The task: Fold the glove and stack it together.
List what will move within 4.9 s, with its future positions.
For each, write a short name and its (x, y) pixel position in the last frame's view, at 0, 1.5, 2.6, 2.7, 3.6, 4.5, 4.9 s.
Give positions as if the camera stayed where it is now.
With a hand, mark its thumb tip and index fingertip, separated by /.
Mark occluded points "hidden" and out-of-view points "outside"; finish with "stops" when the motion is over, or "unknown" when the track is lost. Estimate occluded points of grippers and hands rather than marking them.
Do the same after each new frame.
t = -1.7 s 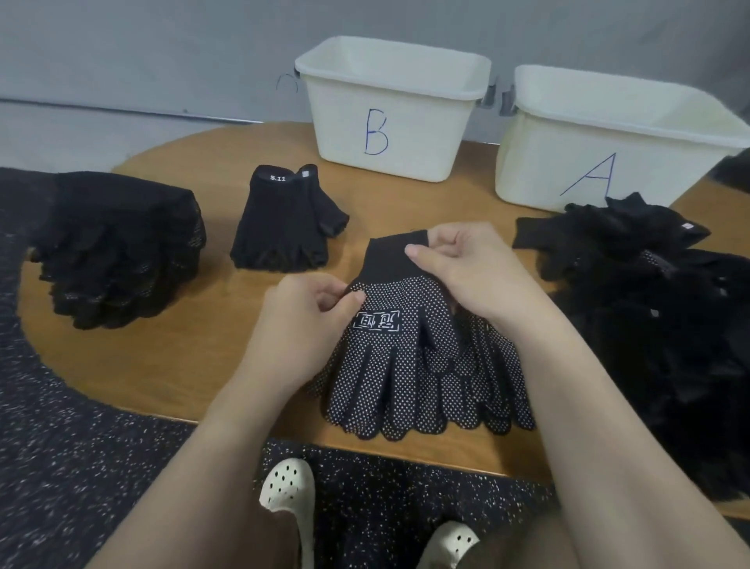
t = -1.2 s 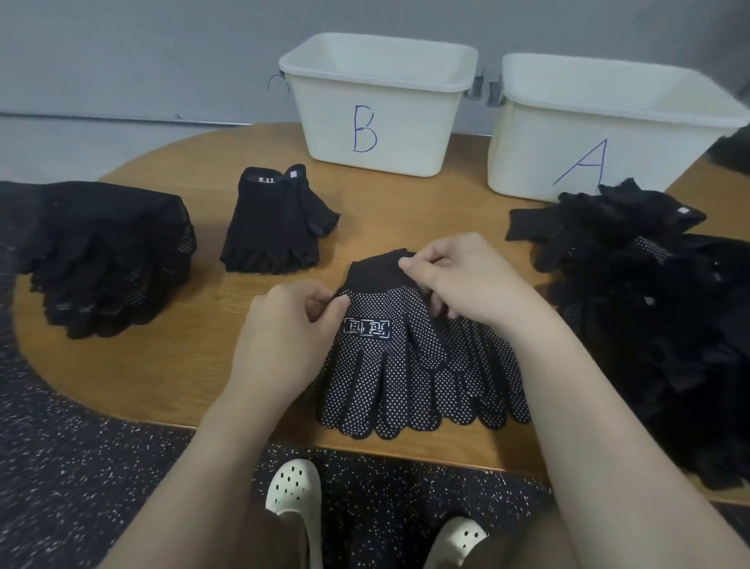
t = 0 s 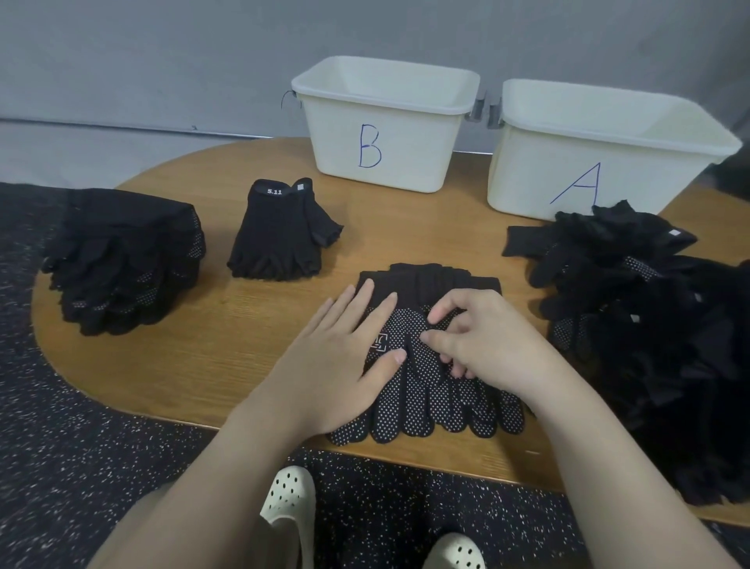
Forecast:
black dotted work glove: (396, 350) (419, 337) stops
black fingerless glove: (630, 230) (622, 227) (370, 137) (300, 199) (320, 291) (353, 326) (303, 330)
left hand: (398, 347)/(395, 284) (434, 327)/(429, 276) (301, 311)/(328, 276) (255, 304)/(310, 276) (283, 305)/(296, 265) (312, 316)/(302, 288) (265, 316)/(249, 299)
right hand: (420, 329)/(428, 321) (619, 249)/(634, 217) (450, 67)/(445, 77) (370, 130)/(369, 141) (394, 252)/(383, 249) (387, 288)/(386, 289) (357, 288)/(360, 298)

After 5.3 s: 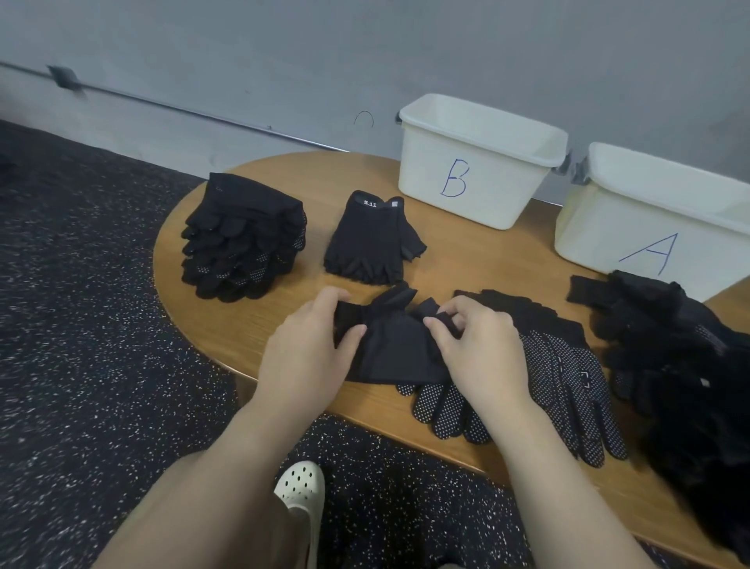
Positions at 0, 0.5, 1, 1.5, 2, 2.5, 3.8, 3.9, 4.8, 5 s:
black fingerless glove: (393, 343) (384, 327) (393, 334) (393, 334) (393, 334) (393, 334) hidden hidden hidden hidden
black fingerless 5.11 glove: hidden hidden hidden hidden (671, 302) (662, 288) (398, 340) (411, 366) (400, 333) (397, 336)
left hand: (362, 327)/(349, 301) (369, 338)/(375, 300) (386, 334)/(370, 291) (517, 369)/(509, 328) (531, 371)/(521, 329) (529, 371)/(523, 327) (370, 313)/(380, 296) (387, 336)/(397, 336) (359, 300)/(358, 295) (358, 305)/(355, 296)
right hand: (428, 315)/(438, 313) (379, 356)/(385, 313) (417, 359)/(431, 315) (678, 283)/(668, 288) (678, 323)/(687, 308) (688, 275)/(686, 278) (440, 299)/(419, 301) (428, 317)/(414, 325) (428, 298)/(445, 319) (423, 303)/(437, 307)

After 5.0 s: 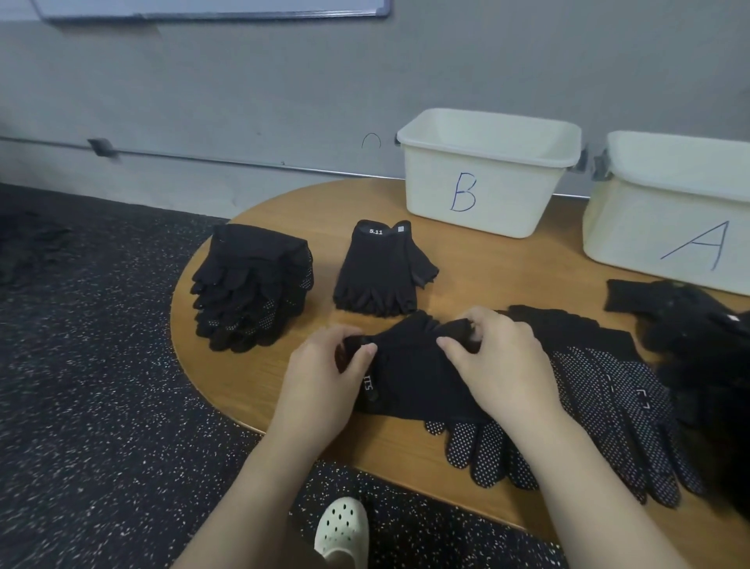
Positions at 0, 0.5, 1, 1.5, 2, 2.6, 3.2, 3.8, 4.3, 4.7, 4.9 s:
black fingerless 5.11 glove: (414, 372) (394, 373) (404, 370) (411, 365) (417, 358) (414, 335) (399, 249) (394, 261) (378, 266) stops
left hand: (369, 343)/(366, 332) (370, 344)/(372, 328) (375, 345)/(370, 331) (392, 369)/(378, 356) (413, 350)/(391, 308) (374, 299)/(388, 294) (337, 274)/(333, 268) (334, 282)/(327, 273) (335, 285)/(329, 272) (325, 285)/(325, 268) (341, 305)/(327, 266)
right hand: (438, 333)/(454, 336) (404, 342)/(405, 316) (416, 364)/(433, 317) (412, 363)/(434, 307) (415, 337)/(411, 322) (425, 282)/(416, 280) (406, 213)/(401, 220) (394, 226)/(402, 236) (349, 244)/(355, 209) (346, 273)/(352, 232) (346, 274)/(352, 233)

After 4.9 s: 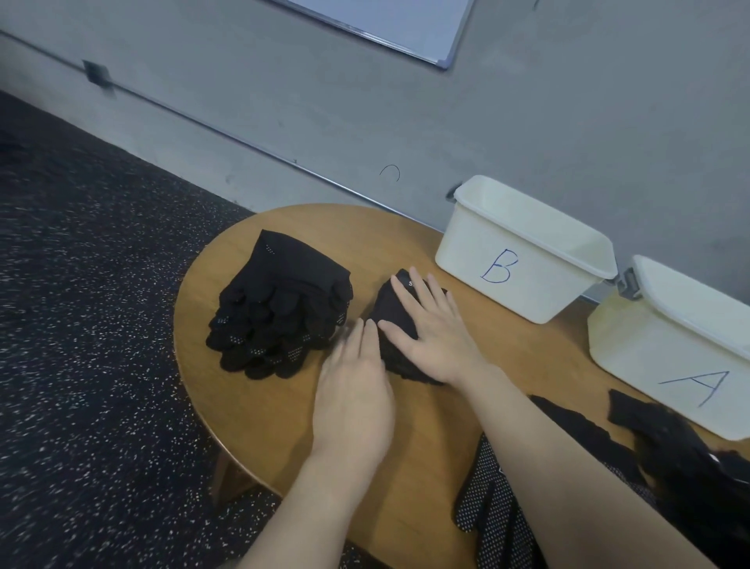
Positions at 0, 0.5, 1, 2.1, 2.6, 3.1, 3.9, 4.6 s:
black dotted work glove: hidden hidden hidden (648, 413) (699, 400) (738, 371) (693, 469) (561, 407)
left hand: (373, 353)/(367, 308) (373, 377)/(372, 314) (481, 435)/(479, 380) (577, 502)/(582, 441) (574, 509)/(579, 445) (529, 515)/(544, 490) (552, 455)/(520, 384) (485, 398)/(491, 382)
right hand: (384, 320)/(393, 276) (382, 321)/(391, 278) (571, 344)/(569, 312) (636, 415)/(660, 403) (707, 374)/(726, 405) outside (730, 346)/(718, 399) (608, 336)/(585, 368)

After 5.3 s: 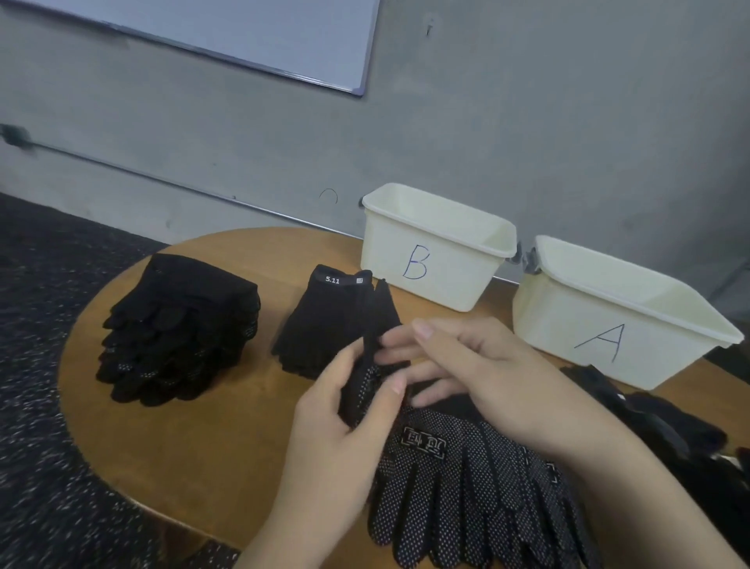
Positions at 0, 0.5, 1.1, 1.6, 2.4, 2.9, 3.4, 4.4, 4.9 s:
black dotted work glove: (369, 375) (409, 425) (436, 488) (441, 461) (456, 472) (450, 481) stops
black dotted work glove: hidden hidden (678, 443) (678, 443) (678, 443) (678, 443) (678, 443) (652, 443) (651, 362)
left hand: (403, 378)/(387, 332) (383, 385)/(394, 377) (394, 419)/(403, 428) (397, 396)/(394, 390) (433, 451)/(422, 393) (438, 503)/(403, 400) (448, 497)/(414, 400) (465, 475)/(430, 393) (452, 472)/(423, 397)
right hand: (417, 327)/(381, 344) (473, 401)/(446, 365) (446, 427)/(458, 450) (452, 405)/(466, 427) (448, 412)/(442, 394) (426, 442)/(430, 386) (448, 437)/(442, 399) (618, 389)/(627, 396) (676, 272)/(677, 297)

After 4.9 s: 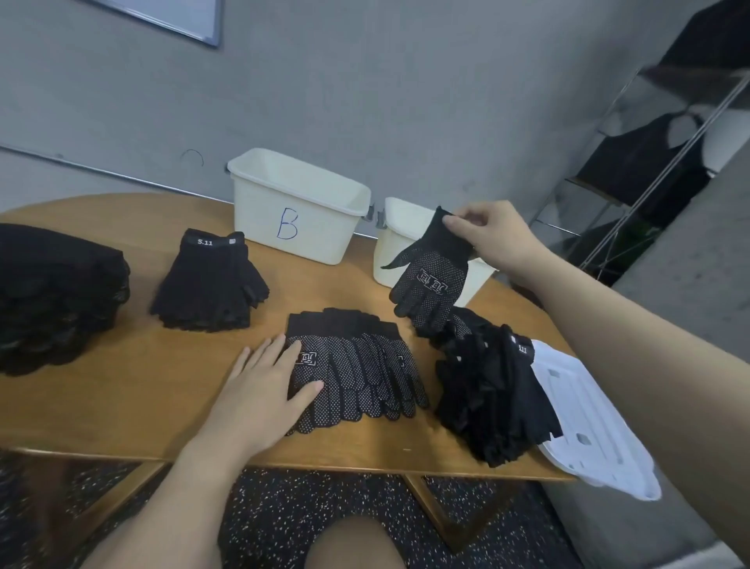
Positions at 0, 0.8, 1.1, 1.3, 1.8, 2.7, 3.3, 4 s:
black dotted work glove: (431, 276) (282, 301) (277, 338) (292, 343) (311, 363) (305, 369) (296, 366) (292, 368)
left hand: (320, 374)/(297, 329) (288, 320)/(280, 286) (271, 301)/(288, 300) (281, 304)/(300, 304) (280, 330)/(279, 327) (269, 339)/(267, 332) (267, 337)/(272, 324) (302, 425)/(278, 349)
right hand: (447, 219)/(451, 235) (296, 258)/(298, 275) (294, 292)/(299, 276) (308, 314)/(316, 322) (325, 322)/(342, 332) (328, 326)/(332, 335) (291, 370)/(300, 321) (292, 370)/(313, 318)

